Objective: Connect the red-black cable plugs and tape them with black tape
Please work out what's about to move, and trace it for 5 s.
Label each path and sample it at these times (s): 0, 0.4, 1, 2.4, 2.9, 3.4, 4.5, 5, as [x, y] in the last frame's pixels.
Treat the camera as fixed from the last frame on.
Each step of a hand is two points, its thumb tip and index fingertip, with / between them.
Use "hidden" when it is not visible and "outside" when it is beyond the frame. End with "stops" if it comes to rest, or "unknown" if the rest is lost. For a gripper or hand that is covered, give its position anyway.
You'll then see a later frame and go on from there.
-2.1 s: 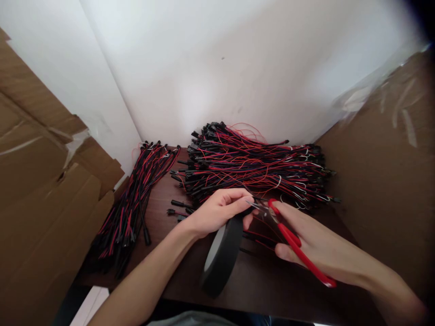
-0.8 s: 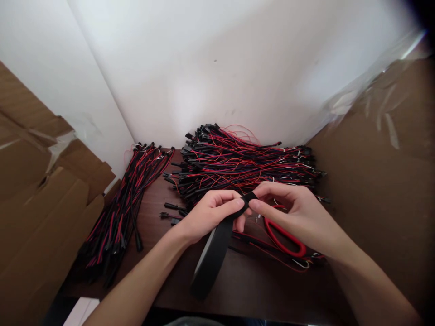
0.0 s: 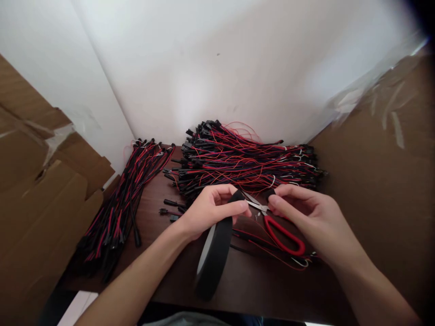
small piece of black tape: [270, 194] [250, 222] [244, 228] hidden hidden hidden hidden hidden
left hand: [257, 205]/[246, 211] [259, 207]/[248, 205] [260, 216]/[243, 209] [260, 210]/[243, 208] [259, 212]/[245, 211] [258, 219]/[251, 211] [256, 211]/[250, 204] [261, 207]/[251, 207]
right hand: [267, 197]/[269, 202] [249, 218]/[259, 235] [243, 222]/[259, 241] unknown

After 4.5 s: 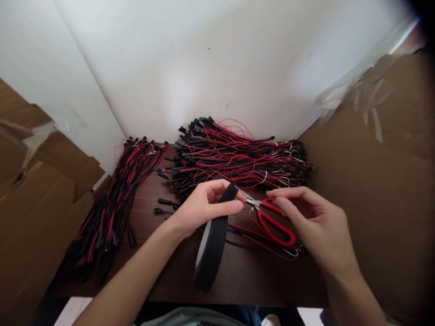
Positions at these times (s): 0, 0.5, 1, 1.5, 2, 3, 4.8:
black tape roll: [211, 252] [211, 252] [212, 254] [213, 255] [208, 261] [218, 267] [214, 257]
left hand: [249, 207]/[244, 200] [253, 203]/[244, 203] [258, 207]/[244, 207] [258, 208]/[245, 206] [244, 245]/[235, 234] [257, 208]/[270, 218] [243, 192]/[265, 205]
right hand: [281, 194]/[273, 204] [231, 185]/[234, 193] [238, 185]/[240, 192] [238, 190]/[239, 195] [237, 193]/[241, 203] [256, 188]/[259, 192] unknown

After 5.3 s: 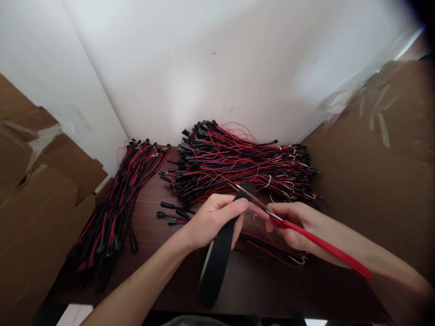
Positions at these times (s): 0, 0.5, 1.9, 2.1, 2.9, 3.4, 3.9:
red-handled scissors: [299, 232] [298, 228] [294, 226] [297, 235] [292, 228] [291, 226] [288, 230]
left hand: [249, 199]/[272, 215] [250, 200]/[272, 214] [251, 200]/[271, 217] [253, 200]/[274, 219] [252, 202]/[274, 224] [251, 203]/[273, 218] [255, 207]/[275, 228]
right hand: [276, 236]/[272, 235] [277, 229]/[278, 232] [271, 233]/[283, 235] [271, 253]/[270, 229] unknown

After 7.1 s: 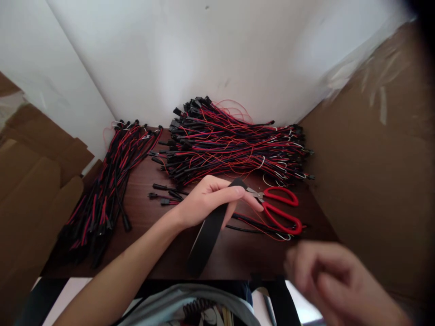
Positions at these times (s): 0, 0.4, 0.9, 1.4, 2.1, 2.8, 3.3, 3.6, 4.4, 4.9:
black tape roll: [207, 238] [203, 244] [201, 245] [200, 249] [202, 242] [204, 248] [206, 248] [205, 246] [210, 254] [208, 251]
red-handled scissors: [275, 205] [275, 205] [275, 205] [275, 205] [275, 205] [275, 207] [327, 172] [268, 169] [290, 161] [293, 178]
left hand: [248, 188]/[261, 211] [250, 200]/[261, 229] [250, 203]/[260, 237] [260, 212]/[267, 243] [204, 157]/[268, 229] [251, 207]/[267, 217] [248, 205]/[265, 215] [248, 204]/[264, 215] [251, 211]/[246, 242] [253, 201]/[265, 224]
right hand: [302, 277]/[291, 295] [242, 181]/[232, 184] [234, 183]/[235, 194] [215, 159]/[218, 170] [297, 143]/[300, 150] [267, 208]/[263, 196] [312, 171]/[306, 169] [238, 187]/[254, 171] [249, 178]/[270, 166] [274, 181]/[284, 175]

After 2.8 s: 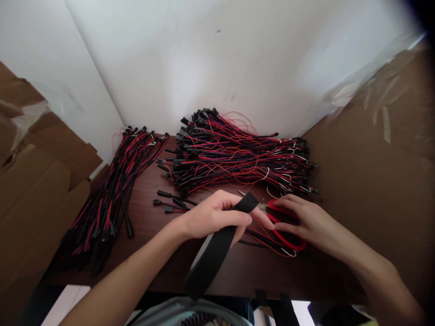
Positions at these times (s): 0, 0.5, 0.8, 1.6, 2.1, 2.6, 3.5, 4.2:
black tape roll: [210, 260] [211, 260] [211, 258] [216, 266] [213, 264] [213, 251] [213, 254] [213, 256]
red-handled scissors: [280, 219] [335, 188] [278, 183] [299, 176] [301, 192] [310, 246] [306, 239] [305, 239]
left hand: [259, 220]/[275, 231] [255, 218]/[273, 228] [255, 216]/[271, 228] [257, 224]/[252, 256] [260, 214]/[271, 238] [254, 205]/[269, 225] [259, 213]/[268, 239] [260, 214]/[269, 241]
right hand: [272, 219]/[267, 207] [320, 186]/[313, 183] [247, 199]/[262, 183] [256, 190]/[277, 179] [281, 194]/[291, 188] [303, 243]/[284, 240] [286, 238]/[275, 231] [288, 242]/[277, 231]

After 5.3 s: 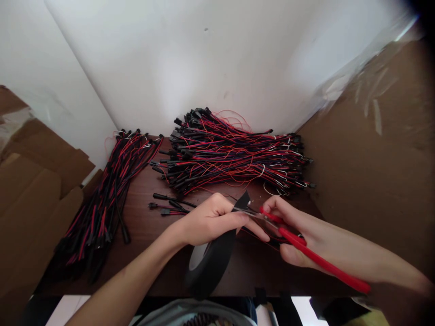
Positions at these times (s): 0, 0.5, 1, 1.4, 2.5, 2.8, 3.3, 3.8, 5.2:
red-handled scissors: [296, 240] [294, 241] [306, 227] [268, 210] stops
small piece of black tape: hidden hidden hidden hidden [244, 198] [257, 179] [301, 264] hidden [307, 308]
left hand: [258, 216]/[269, 241] [262, 221]/[261, 251] [256, 223]/[271, 246] [254, 220]/[271, 243] [259, 227]/[272, 261] [257, 224]/[269, 254] [253, 214]/[264, 247] [253, 212]/[264, 247] [257, 220]/[265, 256]
right hand: [268, 251]/[269, 228] [283, 268]/[266, 224] [280, 230]/[277, 212] [261, 211]/[261, 198] [246, 187]/[248, 195] [255, 180]/[257, 186] [300, 258]/[313, 287] unknown

